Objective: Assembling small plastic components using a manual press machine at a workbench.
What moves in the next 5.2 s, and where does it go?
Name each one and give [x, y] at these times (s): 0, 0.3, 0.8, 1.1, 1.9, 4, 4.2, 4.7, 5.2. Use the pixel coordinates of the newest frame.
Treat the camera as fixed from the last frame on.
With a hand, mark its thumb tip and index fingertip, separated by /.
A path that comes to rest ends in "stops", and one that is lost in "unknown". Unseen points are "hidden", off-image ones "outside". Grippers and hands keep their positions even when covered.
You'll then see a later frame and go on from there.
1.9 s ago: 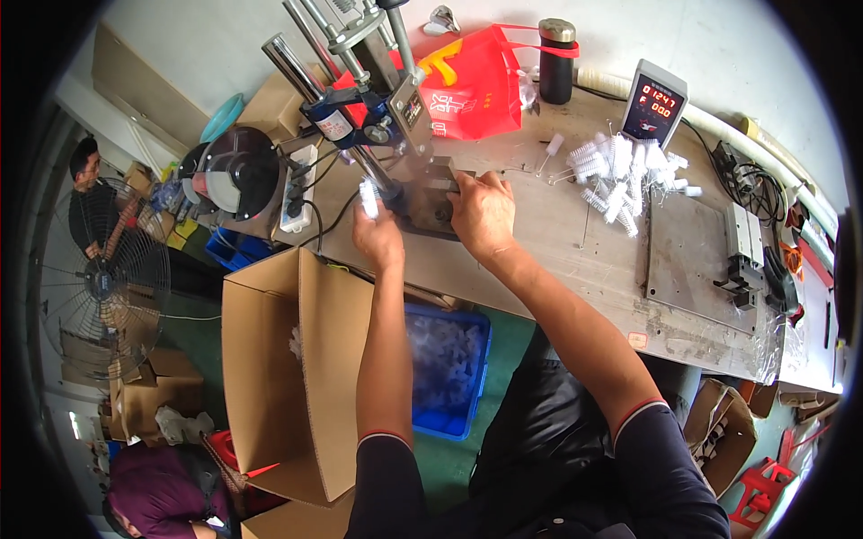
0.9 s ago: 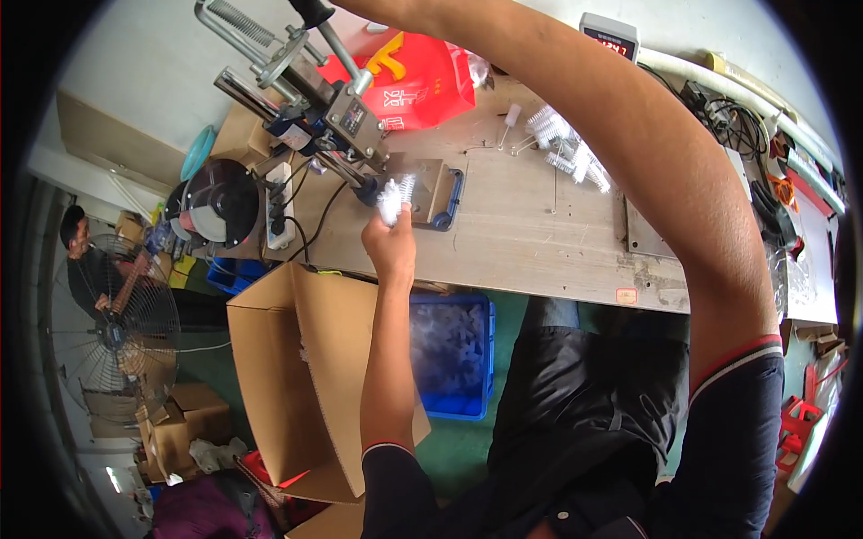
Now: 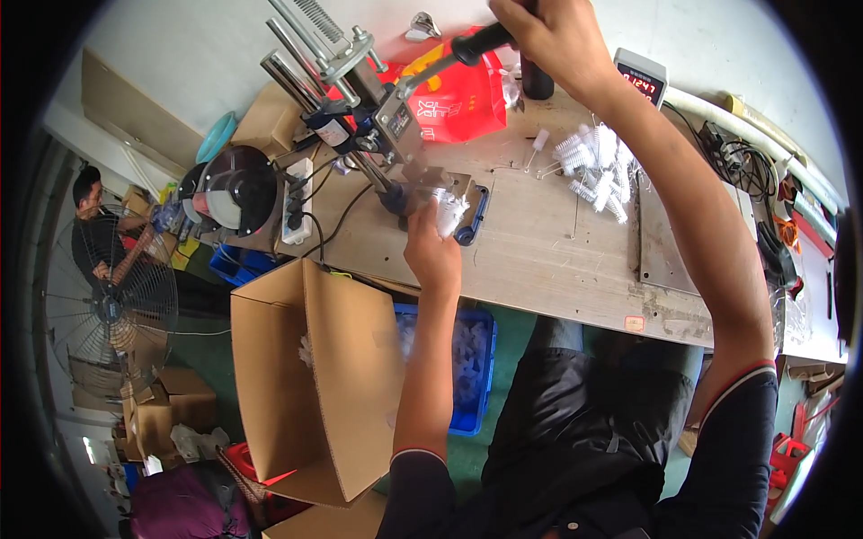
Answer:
press lever with black grip: [472, 47] [495, 87] [499, 126] [486, 137] [494, 109] [363, 5] stops
bunch of white bristle brushes: [448, 210] [442, 211] [430, 209] [413, 213] [404, 207] hidden hidden hidden hidden
small white wire-stem brush: hidden hidden hidden hidden hidden [577, 158] [660, 230] [714, 286] [725, 273]
left hand: [436, 225]/[430, 199] [434, 223]/[432, 199] [427, 219]/[430, 198] [421, 219]/[421, 205] [411, 219]/[413, 203] [582, 166]/[578, 157] [655, 227]/[670, 222] [710, 286]/[727, 282] [686, 249]/[692, 242]
right hand: [505, 4]/[520, 12] [531, 76]/[532, 84] [530, 130]/[540, 145] [517, 143]/[527, 156] [527, 111]/[538, 123] [693, 290]/[694, 291] [708, 282]/[701, 286] [714, 313]/[709, 311] [722, 298]/[720, 295]

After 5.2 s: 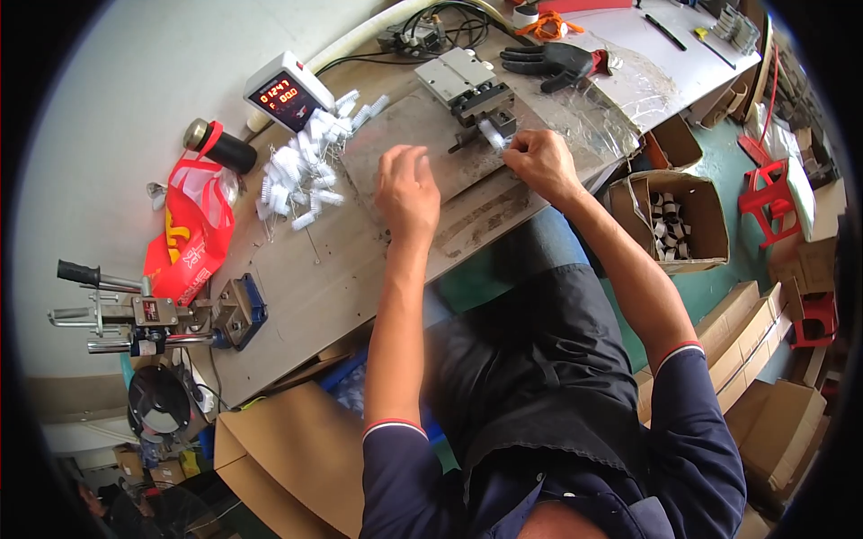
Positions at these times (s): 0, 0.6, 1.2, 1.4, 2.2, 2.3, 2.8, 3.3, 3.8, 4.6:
small white wire-stem brush: [492, 135] [496, 133] [499, 129] [497, 130] [482, 128] [484, 127] [476, 133] [489, 147] [485, 161] [485, 162]
left hand: [424, 163]/[422, 152] [426, 159]/[426, 153] [430, 159]/[428, 153] [429, 159]/[427, 152] [455, 153]/[443, 151] [464, 152]/[452, 148] [448, 161]/[452, 150] [450, 171]/[460, 156] [473, 173]/[473, 156] [475, 172]/[476, 153]
right hand: [510, 158]/[510, 156] [515, 154]/[518, 156] [518, 150]/[521, 156] [516, 148]/[520, 154] [503, 138]/[510, 147] [504, 138]/[510, 146] [507, 137]/[509, 139] [502, 143]/[495, 140] [500, 155]/[491, 150] [495, 153]/[493, 153]

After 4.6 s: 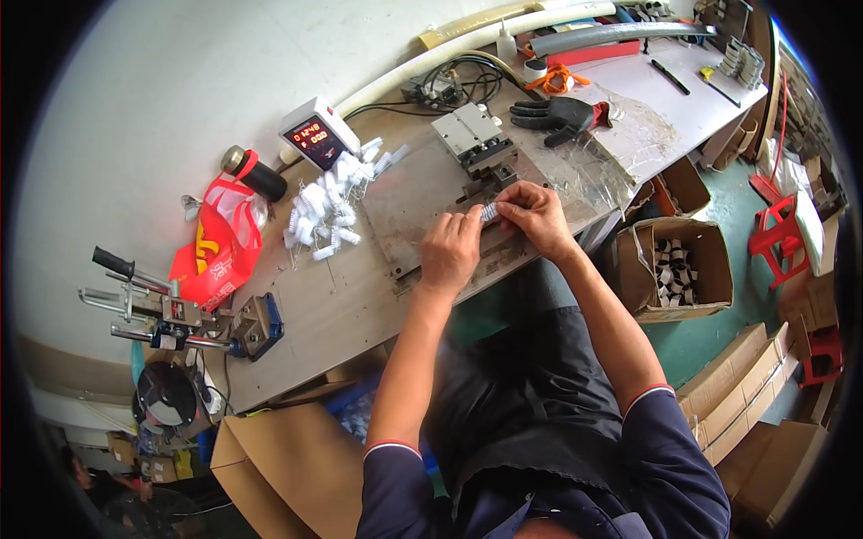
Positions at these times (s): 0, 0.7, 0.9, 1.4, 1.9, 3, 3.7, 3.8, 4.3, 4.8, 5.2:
small white wire-stem brush: [488, 213] [487, 214] [486, 214] [483, 212] [481, 211] [488, 206] [350, 236] [352, 240] [332, 227] [401, 224] [441, 213]
small white wire-stem brush: hidden hidden hidden hidden hidden hidden hidden hidden hidden [423, 212] [489, 212]
left hand: [478, 221]/[480, 205] [479, 222]/[479, 209] [480, 222]/[478, 212] [475, 213]/[472, 220] [486, 219]/[478, 201] [486, 222]/[489, 217] [346, 240]/[348, 223] [348, 250]/[352, 231] [328, 230]/[323, 219] [416, 215]/[422, 208] [456, 209]/[460, 205]
right hand: [498, 205]/[496, 205] [496, 209]/[495, 210] [494, 208]/[493, 210] [494, 203]/[489, 208] [496, 201]/[491, 205] [499, 202]/[491, 200] [498, 212]/[489, 211] [498, 212]/[489, 210] [495, 211]/[488, 210] [448, 230]/[447, 221] [504, 233]/[510, 237]

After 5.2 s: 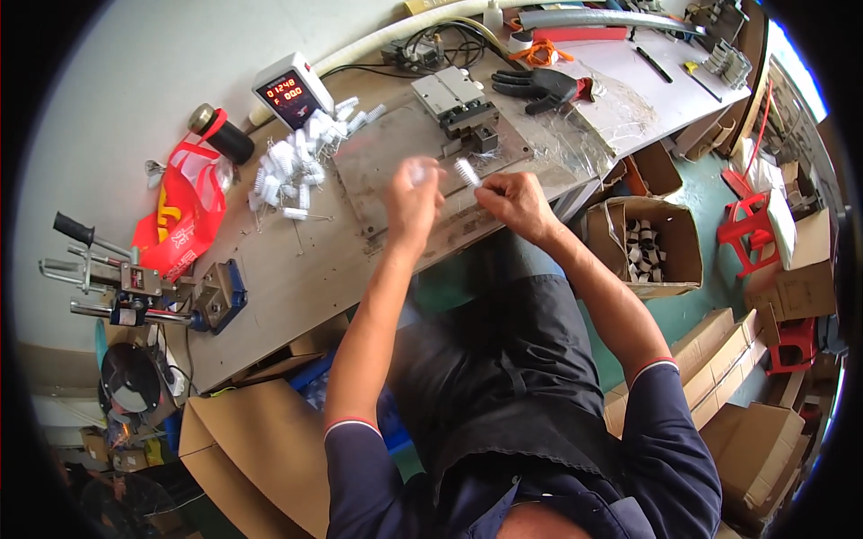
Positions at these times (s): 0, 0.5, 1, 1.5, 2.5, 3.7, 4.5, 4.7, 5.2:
small white wire-stem brush: [417, 172] [383, 163] [384, 163] [407, 165] [361, 189] [399, 211] [469, 199] [386, 156] [369, 160]
small white wire-stem brush: [467, 172] [477, 147] [477, 144] [471, 141] [371, 153] [404, 208] [472, 195] [391, 138] [372, 141]
small white wire-stem brush: [295, 213] [295, 213] [295, 213] [295, 213] [295, 213] [357, 192] [468, 166] [477, 154] [475, 147]
left hand: [433, 168]/[436, 165] [396, 155]/[396, 152] [392, 152]/[394, 153] [417, 161]/[411, 159] [377, 178]/[375, 168] [367, 213]/[380, 192] [450, 196]/[463, 175] [400, 147]/[394, 138] [381, 145]/[378, 144]
right hand: [482, 195]/[487, 200] [488, 164]/[492, 168] [485, 159]/[493, 164] [486, 155]/[495, 163] [483, 150]/[489, 159] [471, 169]/[471, 174] [479, 180]/[481, 191] [491, 166]/[494, 168] [487, 162]/[492, 165]

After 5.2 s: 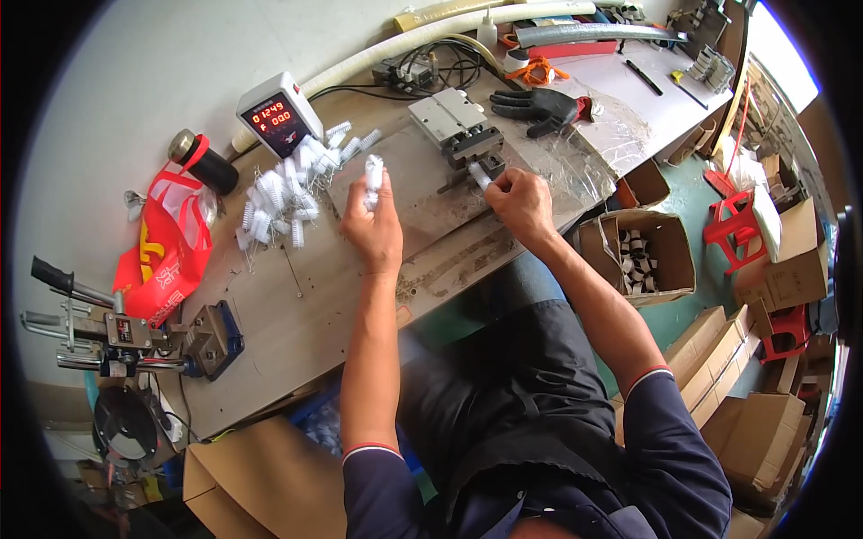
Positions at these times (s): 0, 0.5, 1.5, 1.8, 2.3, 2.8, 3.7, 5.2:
small white wire-stem brush: [371, 193] [378, 191] [426, 199] [440, 202] [466, 205] [313, 216] [389, 236] [360, 176]
small white wire-stem brush: [374, 171] [381, 169] [430, 191] [443, 198] [466, 203] [312, 213] [389, 231] [358, 170]
small white wire-stem brush: [480, 175] [479, 172] [464, 185] [468, 180] [472, 195] [315, 211] [396, 230] [357, 168]
small white wire-stem brush: hidden hidden hidden hidden hidden hidden [397, 192] [480, 173]
left hand: [384, 176]/[379, 175] [386, 176]/[382, 173] [440, 201]/[440, 187] [422, 214]/[428, 199] [441, 213]/[449, 194] [321, 220]/[308, 226] [407, 245]/[397, 257] [376, 177]/[380, 179]
right hand: [492, 190]/[496, 192] [493, 186]/[496, 190] [485, 179]/[488, 182] [496, 171]/[495, 172] [478, 181]/[474, 184] [477, 183]/[476, 185] [459, 202]/[458, 206] [492, 190]/[496, 193]

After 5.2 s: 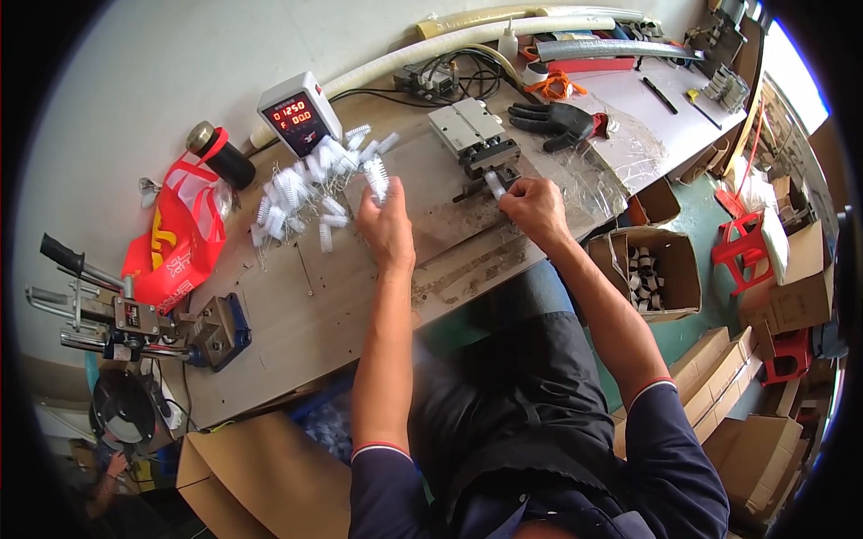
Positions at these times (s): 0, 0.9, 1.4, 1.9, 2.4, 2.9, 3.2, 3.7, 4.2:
small white wire-stem brush: [376, 179] [468, 194] [462, 212] [413, 222] [447, 223] [472, 216] [467, 214] [202, 447] hidden
small white wire-stem brush: [375, 174] [472, 190] [466, 208] [413, 218] [448, 218] [473, 211] [467, 209] [199, 444] hidden
small white wire-stem brush: [375, 171] [474, 187] [468, 205] [412, 214] [449, 215] [473, 209] [467, 207] [197, 442] hidden
small white wire-stem brush: [495, 183] [488, 182] [479, 184] [455, 200] [485, 208] [500, 207] [494, 209] [193, 418] hidden
left hand: [393, 182]/[396, 183] [462, 201]/[455, 193] [449, 220]/[449, 203] [435, 234]/[448, 234] [467, 239]/[473, 243] [486, 236]/[492, 245] [482, 235]/[488, 244] [218, 447]/[226, 440] [242, 449]/[221, 445]
right hand: [506, 201]/[509, 203] [499, 195]/[504, 199] [497, 194]/[501, 197] [495, 197]/[493, 195] [493, 203]/[489, 207] [509, 199]/[504, 199] [502, 187]/[501, 196] [500, 186]/[500, 195] [492, 205]/[491, 210]

